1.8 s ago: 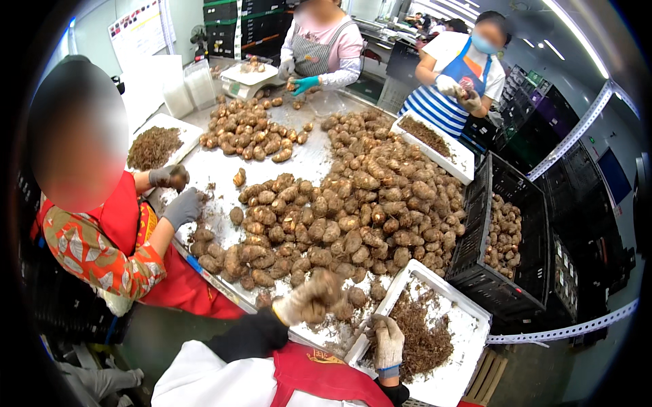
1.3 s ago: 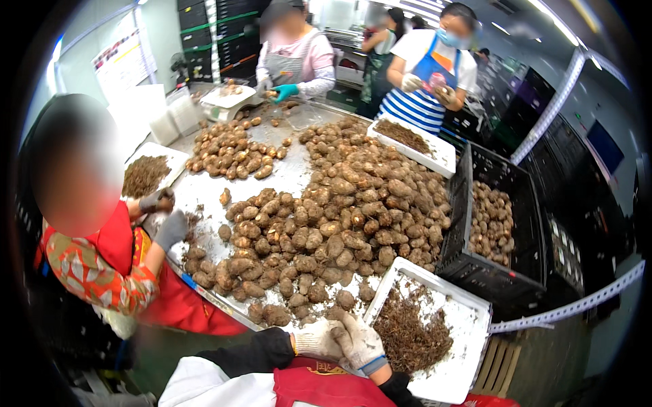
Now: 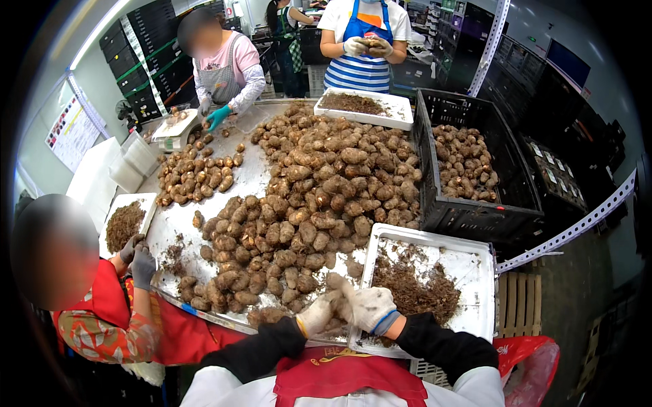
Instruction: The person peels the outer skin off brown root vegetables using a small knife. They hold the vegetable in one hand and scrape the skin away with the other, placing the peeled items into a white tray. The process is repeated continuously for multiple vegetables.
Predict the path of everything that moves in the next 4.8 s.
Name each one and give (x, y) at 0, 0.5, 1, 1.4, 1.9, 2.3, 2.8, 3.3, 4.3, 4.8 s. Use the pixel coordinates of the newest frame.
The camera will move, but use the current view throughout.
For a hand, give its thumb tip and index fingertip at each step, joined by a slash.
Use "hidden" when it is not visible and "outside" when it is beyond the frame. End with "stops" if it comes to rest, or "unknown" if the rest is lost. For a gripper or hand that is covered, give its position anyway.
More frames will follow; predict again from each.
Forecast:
brown oval taro root: (339, 308) (349, 286) (341, 307) (357, 307) (355, 297) (354, 306) (357, 305) (357, 303) (343, 304) (344, 300)
left hand: (336, 294)/(347, 298) (344, 293)/(346, 277) (331, 296)/(341, 293) (350, 292)/(356, 289) (338, 273)/(355, 288) (343, 282)/(360, 301) (346, 286)/(363, 302) (341, 285)/(359, 299) (323, 293)/(347, 296) (327, 288)/(348, 291)
right hand: (339, 308)/(343, 285) (357, 274)/(344, 273) (344, 309)/(344, 289) (361, 292)/(347, 297) (370, 306)/(374, 284) (379, 294)/(379, 288) (377, 305)/(375, 289) (370, 304)/(375, 287) (363, 319)/(366, 311) (373, 317)/(373, 311)

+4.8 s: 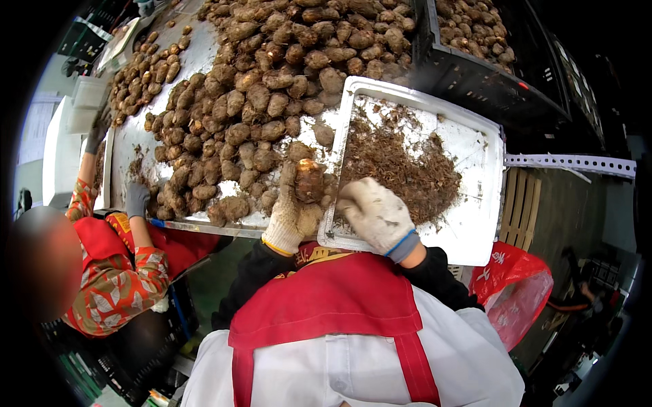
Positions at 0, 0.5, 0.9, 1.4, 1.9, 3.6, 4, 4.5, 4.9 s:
brown oval taro root: (309, 180) (304, 181) (308, 193) (288, 193) (227, 251) (242, 240) (240, 241) (241, 238) (238, 233)
left hand: (285, 166)/(314, 168) (276, 170)/(308, 166) (286, 182)/(306, 176) (262, 184)/(291, 178) (211, 245)/(221, 240) (253, 239)/(237, 236) (250, 239)/(232, 236) (248, 232)/(245, 230) (249, 232)/(241, 228)
right hand: (345, 204)/(345, 195) (332, 203)/(338, 175) (321, 203)/(321, 172) (356, 181)/(346, 169) (347, 189)/(341, 178) (340, 190)/(334, 183) stops

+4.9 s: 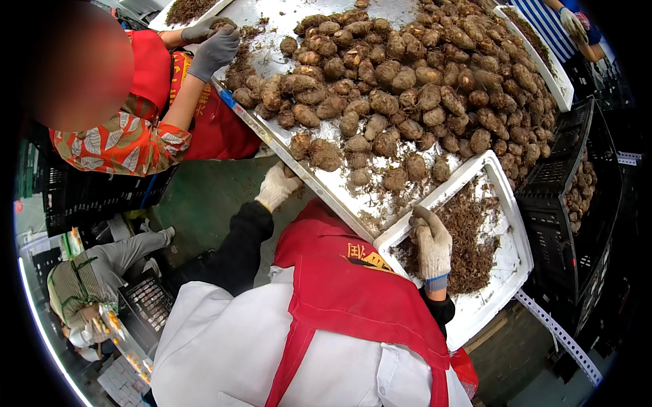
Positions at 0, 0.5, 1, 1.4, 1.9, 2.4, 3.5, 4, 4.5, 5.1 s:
brown oval taro root: (289, 171) (287, 174) (285, 178) (337, 177) (403, 212) (417, 228) (416, 202) (406, 204) (343, 176) (285, 176)
left hand: (302, 179)/(295, 169) (303, 177)/(295, 166) (296, 182)/(282, 165) (353, 193)/(346, 164) (407, 232)/(416, 191) (410, 240)/(443, 195) (417, 219)/(426, 196) (404, 171)/(419, 189) (333, 146)/(355, 163) (274, 155)/(286, 160)
right hand: (420, 225)/(416, 212) (416, 221)/(412, 209) (417, 222)/(412, 210) (396, 218)/(402, 194) (454, 216)/(452, 211) (441, 230)/(442, 223) (448, 239)/(446, 231) (441, 238)/(438, 230) (439, 236)/(436, 231) (451, 238)/(448, 232)

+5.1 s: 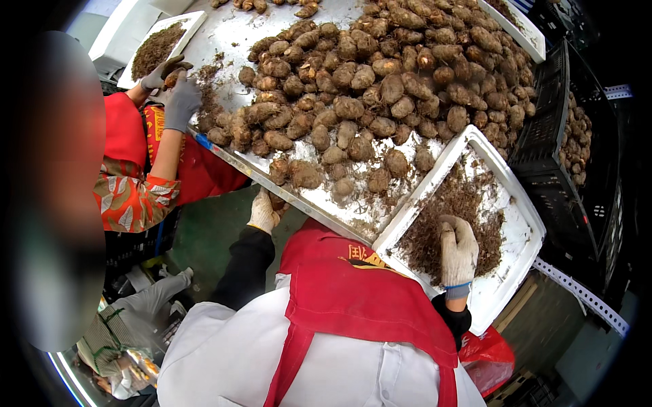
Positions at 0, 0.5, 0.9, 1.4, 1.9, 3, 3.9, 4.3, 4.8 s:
brown hairy taro root: hidden hidden hidden hidden hidden hidden (376, 71) (411, 109) (428, 185)
left hand: (262, 182)/(274, 184) (267, 184)/(278, 187) (268, 184)/(279, 190) (274, 189)/(283, 194) (259, 192)/(275, 197) (266, 21)/(281, 21) (374, 72)/(387, 53) (409, 120)/(410, 94) (425, 205)/(436, 165)
right hand: (447, 227)/(444, 221) (439, 226)/(435, 221) (435, 226)/(432, 221) (432, 224)/(429, 219) (434, 223)/(431, 218) (433, 239)/(431, 235) (422, 237)/(419, 232) (441, 222)/(441, 210) (441, 196)/(442, 180)

